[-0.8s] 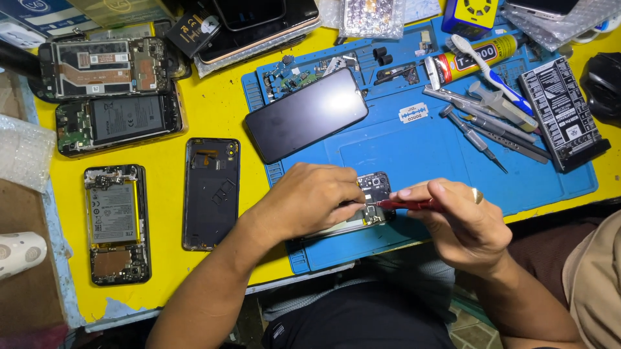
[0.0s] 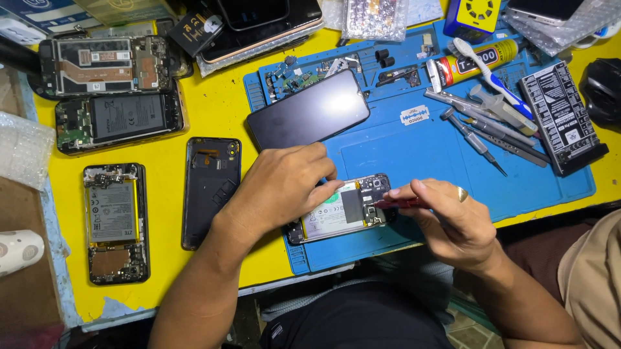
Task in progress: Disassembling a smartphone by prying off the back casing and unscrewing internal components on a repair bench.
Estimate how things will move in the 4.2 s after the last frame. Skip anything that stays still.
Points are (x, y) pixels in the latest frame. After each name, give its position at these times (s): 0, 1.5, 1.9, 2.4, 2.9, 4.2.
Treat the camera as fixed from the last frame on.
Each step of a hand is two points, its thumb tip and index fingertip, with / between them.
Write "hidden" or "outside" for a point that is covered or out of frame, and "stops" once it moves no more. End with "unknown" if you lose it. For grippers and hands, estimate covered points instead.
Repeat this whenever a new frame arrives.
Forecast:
red precision screwdriver: (401, 203) (374, 203) (380, 208) (377, 203) (385, 210) (382, 205)
right hand: (409, 206)/(414, 181) (378, 229)/(372, 217) (382, 223)/(374, 225) (396, 216)/(380, 211) (389, 229)/(383, 220) (398, 219)/(387, 208)

